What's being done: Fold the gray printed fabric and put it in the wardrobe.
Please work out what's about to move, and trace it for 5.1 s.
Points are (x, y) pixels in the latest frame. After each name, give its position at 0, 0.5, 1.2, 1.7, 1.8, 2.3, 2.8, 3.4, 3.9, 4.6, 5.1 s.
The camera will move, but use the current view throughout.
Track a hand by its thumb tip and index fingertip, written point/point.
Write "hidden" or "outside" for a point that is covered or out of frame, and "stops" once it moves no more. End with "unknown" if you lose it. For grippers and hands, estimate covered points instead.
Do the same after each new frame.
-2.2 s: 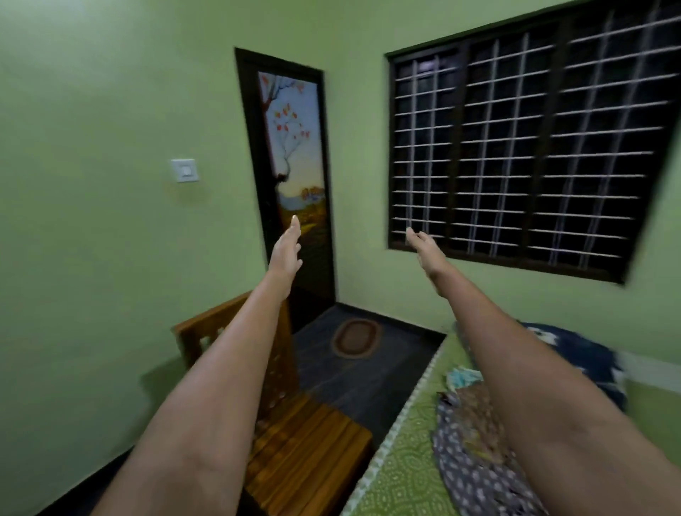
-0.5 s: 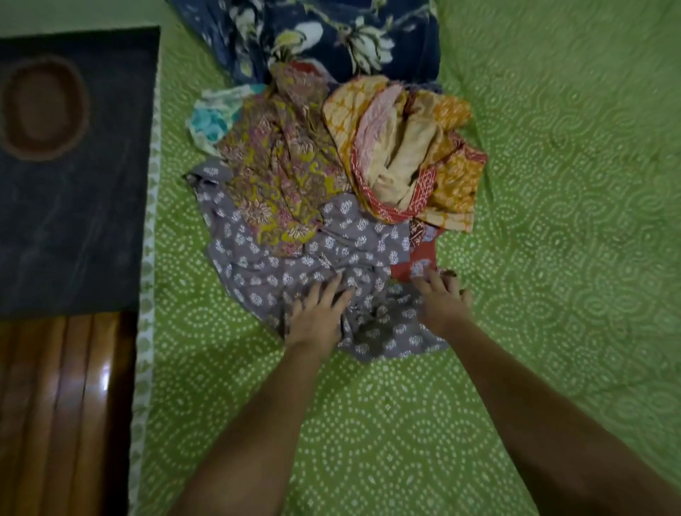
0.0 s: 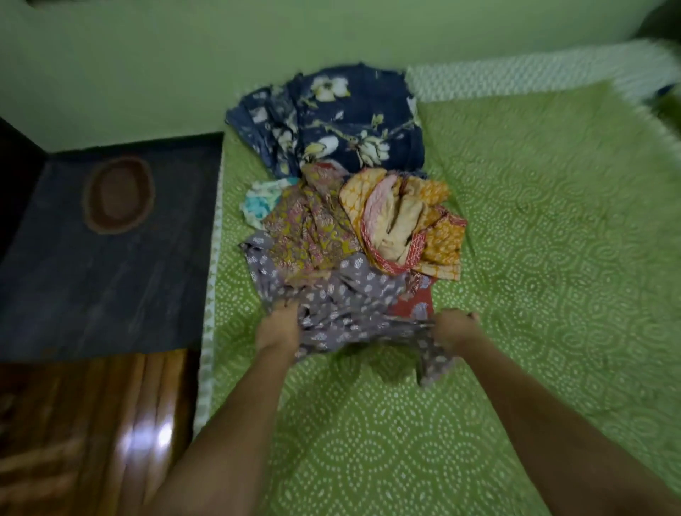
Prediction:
gray printed garment: (346, 311) hidden hidden hidden hidden hidden hidden outside outside outside outside
left hand: (282, 321)/(294, 297) (25, 21)/(11, 74) outside unknown

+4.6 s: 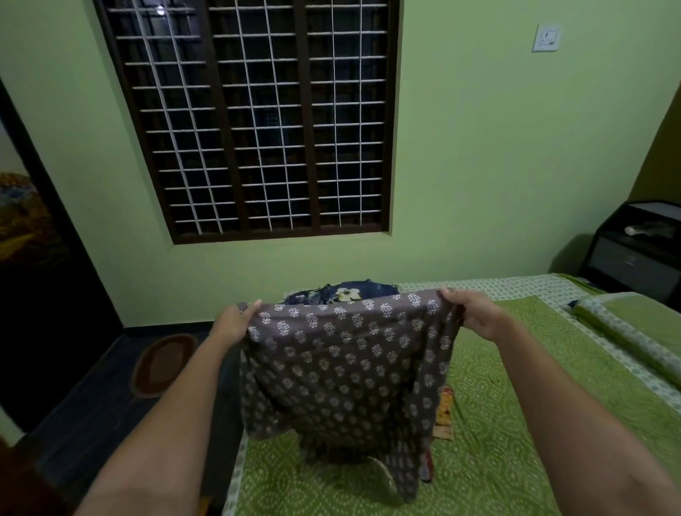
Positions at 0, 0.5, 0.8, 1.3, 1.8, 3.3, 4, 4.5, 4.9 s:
gray printed garment: (346, 378) (342, 390) (356, 408) (354, 392) (363, 306) (349, 315) (373, 387) (436, 430) (503, 466)
left hand: (261, 298)/(258, 320) (258, 281)/(252, 302) (261, 317)/(257, 325) (260, 304)/(258, 304) (220, 201)/(227, 200) (346, 172)/(349, 175) (394, 221)/(395, 223) (479, 248)/(478, 251) (570, 273)/(574, 278)
right hand: (438, 292)/(433, 298) (446, 283)/(448, 291) (440, 297)/(440, 305) (445, 304)/(460, 307) (514, 198)/(504, 202) (402, 250)/(370, 244) (417, 291)/(393, 266) (478, 331)/(462, 286) (582, 376)/(556, 348)

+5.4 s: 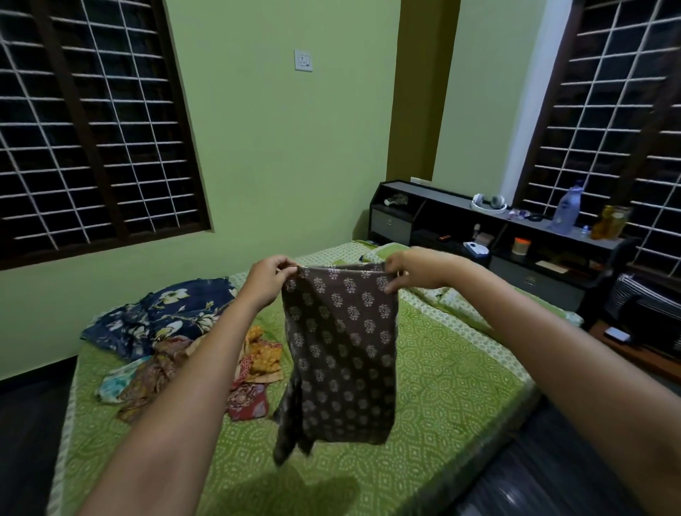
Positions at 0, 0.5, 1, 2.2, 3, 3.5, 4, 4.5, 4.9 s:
gray printed garment: (340, 356) (409, 373) (385, 324) (361, 339) (373, 376) (371, 376) (373, 384) (375, 383) (375, 388)
left hand: (295, 266)/(298, 268) (358, 264)/(357, 266) (345, 264)/(348, 264) (354, 388)/(355, 394) (375, 372)/(366, 369) (366, 369)/(360, 357) (381, 401)/(375, 387) (351, 393)/(353, 404) (322, 362)/(323, 371)
right hand: (385, 291)/(393, 284) (451, 274)/(458, 276) (406, 263)/(403, 254) (404, 386)/(401, 385) (379, 370)/(378, 362) (376, 362)/(368, 354) (380, 397)/(381, 384) (393, 406)/(394, 407) (384, 391)/(389, 396)

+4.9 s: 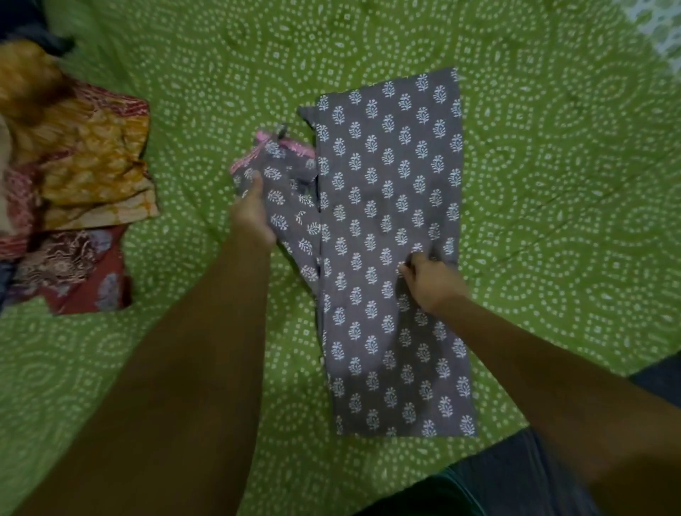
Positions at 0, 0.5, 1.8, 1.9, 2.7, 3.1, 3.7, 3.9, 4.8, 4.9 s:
gray printed garment: (385, 250) (369, 253) (353, 244) (350, 245) (341, 252) (322, 262) (335, 265) (350, 261) (348, 266) (369, 265)
left hand: (255, 175)/(266, 188) (160, 234)/(158, 232) (216, 215)/(219, 208) (205, 215)/(202, 212) (165, 251)/(168, 255) (160, 343)/(142, 327) (145, 322)/(159, 349) (155, 329)/(157, 351) (350, 333)/(344, 265) (403, 320)/(407, 283)
right hand: (405, 262)/(415, 263) (270, 299)/(277, 258) (294, 185)/(274, 180) (297, 189)/(267, 185) (282, 168)/(291, 162) (168, 277)/(203, 238) (198, 290)/(204, 278) (256, 256)/(264, 236) (375, 267)/(341, 269) (410, 281)/(395, 285)

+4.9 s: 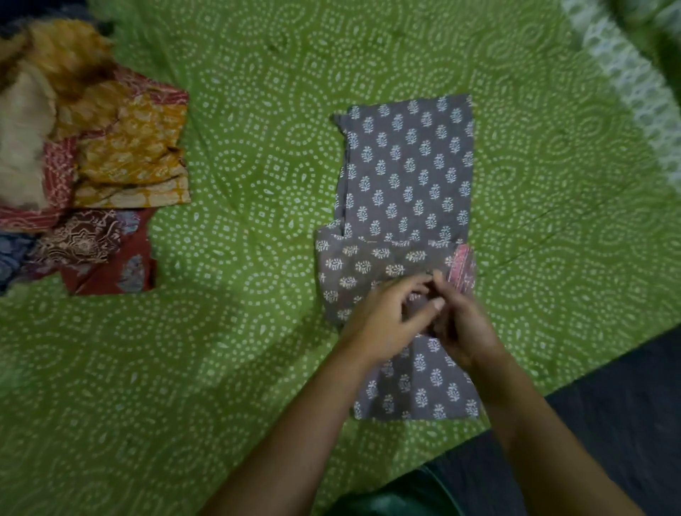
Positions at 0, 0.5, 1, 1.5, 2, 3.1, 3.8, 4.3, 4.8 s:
gray printed garment: (404, 255) (405, 249) (410, 246) (402, 247) (409, 238) (405, 231) (411, 209) (410, 204) (405, 209)
left hand: (439, 302)/(439, 272) (396, 303)/(374, 261) (356, 321)/(371, 278) (346, 345)/(386, 315) (364, 287)/(355, 317) (357, 277)/(380, 262) (365, 238)/(359, 256) (416, 222)/(407, 190) (344, 192)/(307, 191)
right hand: (442, 270)/(421, 276) (449, 331)/(451, 330) (462, 301)/(464, 281) (463, 345)/(435, 324) (455, 304)/(462, 327) (468, 287)/(433, 268) (457, 214)/(458, 207) (424, 219)/(428, 192) (468, 187)/(484, 173)

